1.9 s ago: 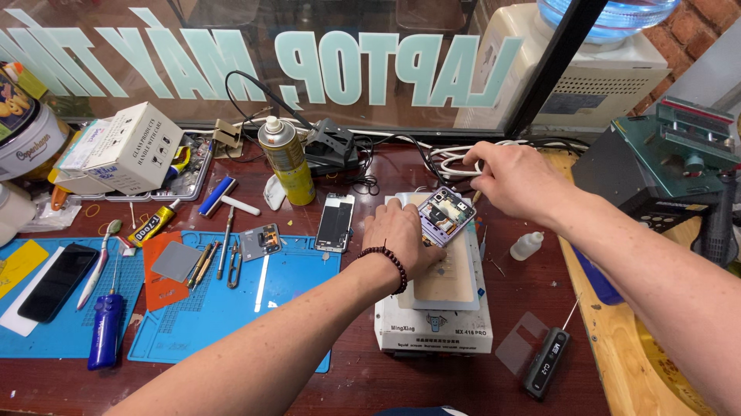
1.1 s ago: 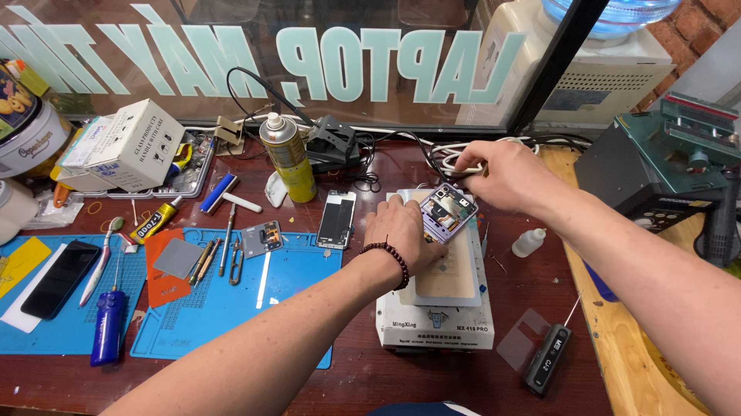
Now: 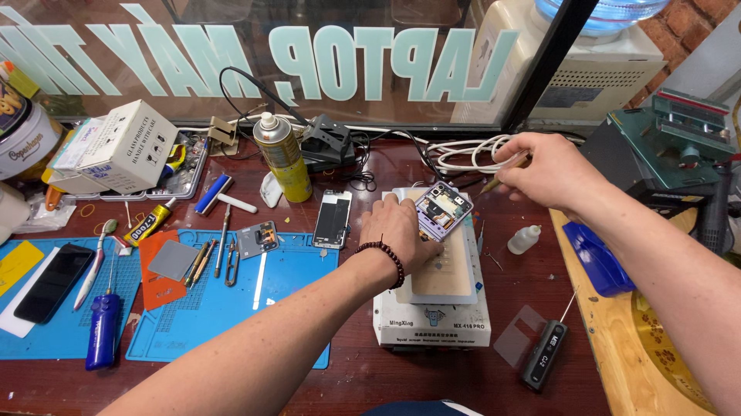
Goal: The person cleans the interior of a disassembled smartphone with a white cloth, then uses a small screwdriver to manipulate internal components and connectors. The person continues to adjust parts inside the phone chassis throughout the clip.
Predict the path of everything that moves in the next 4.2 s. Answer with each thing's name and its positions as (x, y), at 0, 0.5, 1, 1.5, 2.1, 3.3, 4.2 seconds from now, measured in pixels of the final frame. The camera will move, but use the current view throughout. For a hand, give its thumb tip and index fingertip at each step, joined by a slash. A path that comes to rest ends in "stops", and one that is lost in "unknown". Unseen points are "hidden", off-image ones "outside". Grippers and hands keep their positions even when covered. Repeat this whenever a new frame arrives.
small brass screwdriver: (500, 177) (503, 181) (503, 181) (504, 185) (501, 184) (479, 179) (471, 178)
right hand: (501, 176)/(496, 164) (497, 184)/(496, 174) (500, 181)/(498, 170) (504, 184)/(501, 173) (501, 183)/(498, 175) (474, 184)/(466, 171) (467, 177)/(449, 169)

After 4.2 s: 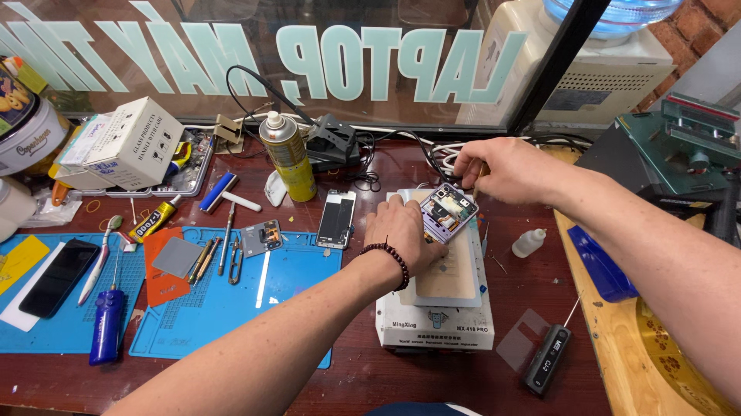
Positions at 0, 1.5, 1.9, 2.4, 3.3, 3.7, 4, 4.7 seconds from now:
right hand: (473, 179)/(454, 171) (486, 186)/(489, 178) (471, 180)/(480, 176) (466, 165)/(461, 158) (467, 168)/(455, 160) (463, 169)/(462, 163) (470, 173)/(456, 162) (469, 183)/(457, 174)

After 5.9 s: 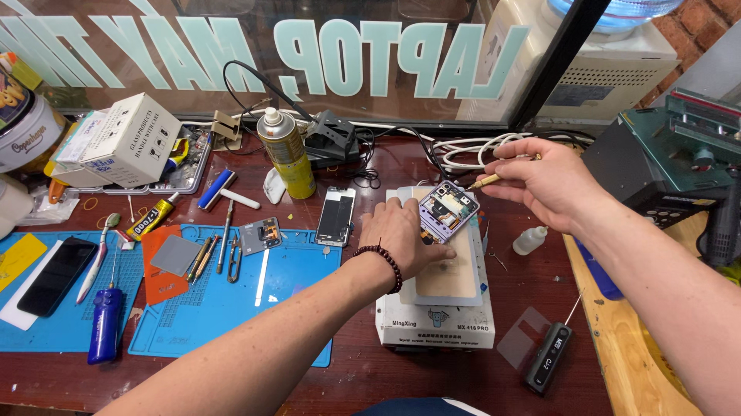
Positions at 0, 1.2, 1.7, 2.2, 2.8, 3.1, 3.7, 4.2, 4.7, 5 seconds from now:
small brass screwdriver: (498, 176) (486, 242) (487, 242) (489, 240) (566, 160) (510, 153) (469, 152) stops
right hand: (499, 164)/(497, 155) (492, 250)/(476, 231) (497, 248)/(472, 228) (501, 247)/(477, 227) (558, 176)/(548, 159) (501, 148)/(489, 156) (460, 153)/(476, 116) (464, 151)/(480, 114) (461, 156)/(476, 118) (460, 155)/(474, 119)

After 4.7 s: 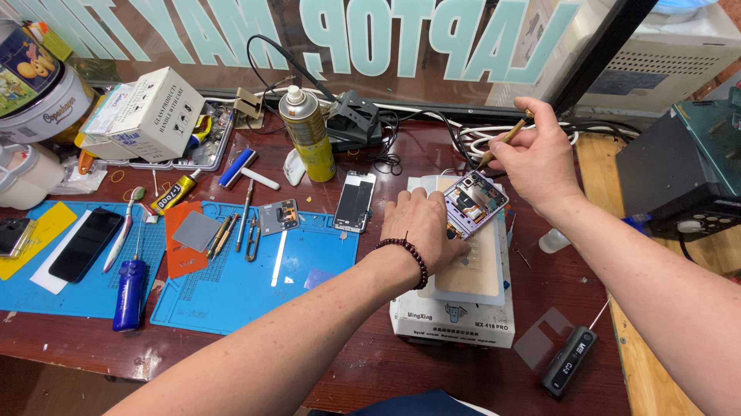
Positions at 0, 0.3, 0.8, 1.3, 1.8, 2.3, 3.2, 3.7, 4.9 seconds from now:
opened purple smartphone: (467, 211) (468, 211) (466, 210) (465, 208) (454, 216) (455, 216) (455, 217) (453, 219) (447, 224)
small brass screwdriver: (505, 140) (505, 140) (488, 148) (487, 145) (485, 150) (487, 150) (488, 152) (516, 146) (511, 168)
right hand: (494, 143)/(514, 103) (493, 143)/(512, 104) (474, 140)/(495, 131) (475, 147)/(490, 130) (479, 142)/(479, 132) (486, 141)/(477, 134) (490, 139)/(481, 134) (517, 131)/(516, 123) (520, 151)/(518, 149)

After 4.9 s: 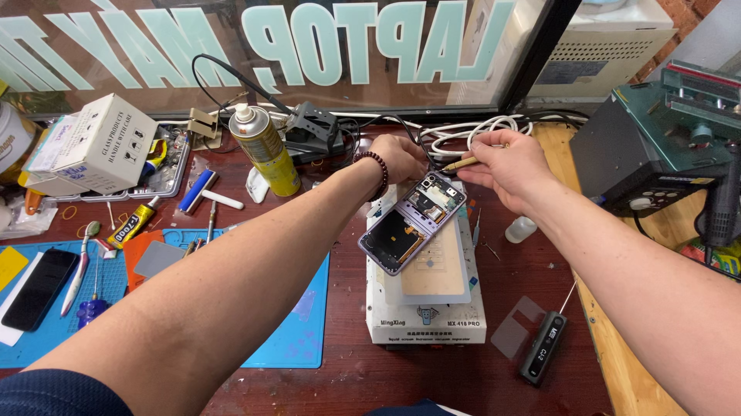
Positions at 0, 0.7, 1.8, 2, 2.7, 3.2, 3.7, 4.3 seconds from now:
opened purple smartphone: (413, 222) (413, 223) (415, 223) (416, 225) (424, 239) stops
small brass screwdriver: (468, 162) (468, 159) (498, 167) (506, 171) (527, 182) (492, 199) hidden hidden
left hand: (425, 174)/(426, 161) (424, 178)/(424, 164) (432, 175)/(428, 160) (432, 174)/(432, 158) (475, 142)/(477, 143) (456, 172)/(463, 173) (402, 188)/(402, 180) (380, 194)/(383, 188)
right hand: (474, 144)/(473, 143) (469, 141)/(470, 137) (512, 149)/(507, 148) (523, 155)/(519, 153) (488, 142)/(485, 140) (476, 178)/(477, 178) (464, 211)/(465, 208) (454, 220)/(456, 216)

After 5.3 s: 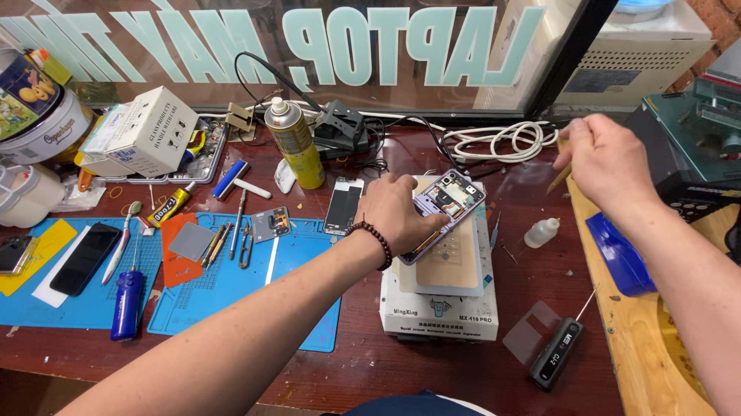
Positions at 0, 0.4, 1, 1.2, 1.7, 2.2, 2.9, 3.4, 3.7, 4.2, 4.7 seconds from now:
opened purple smartphone: (441, 213) (439, 205) (435, 199) stops
small brass screwdriver: (563, 173) (495, 155) (492, 159) (493, 161) (483, 161) (466, 161) (467, 146) (467, 158) (468, 155) (470, 152) (486, 157)
left hand: (444, 222)/(409, 194) (446, 241)/(414, 207) (451, 244)/(421, 212) stops
right hand: (571, 124)/(564, 135) (490, 143)/(492, 130) (489, 146)/(492, 139) (492, 147)/(493, 144) (483, 148)/(486, 142) (462, 154)/(453, 142) (468, 153)/(457, 143) (467, 144)/(454, 136) (462, 149)/(467, 137) (464, 151)/(467, 135) (490, 156)/(483, 142)

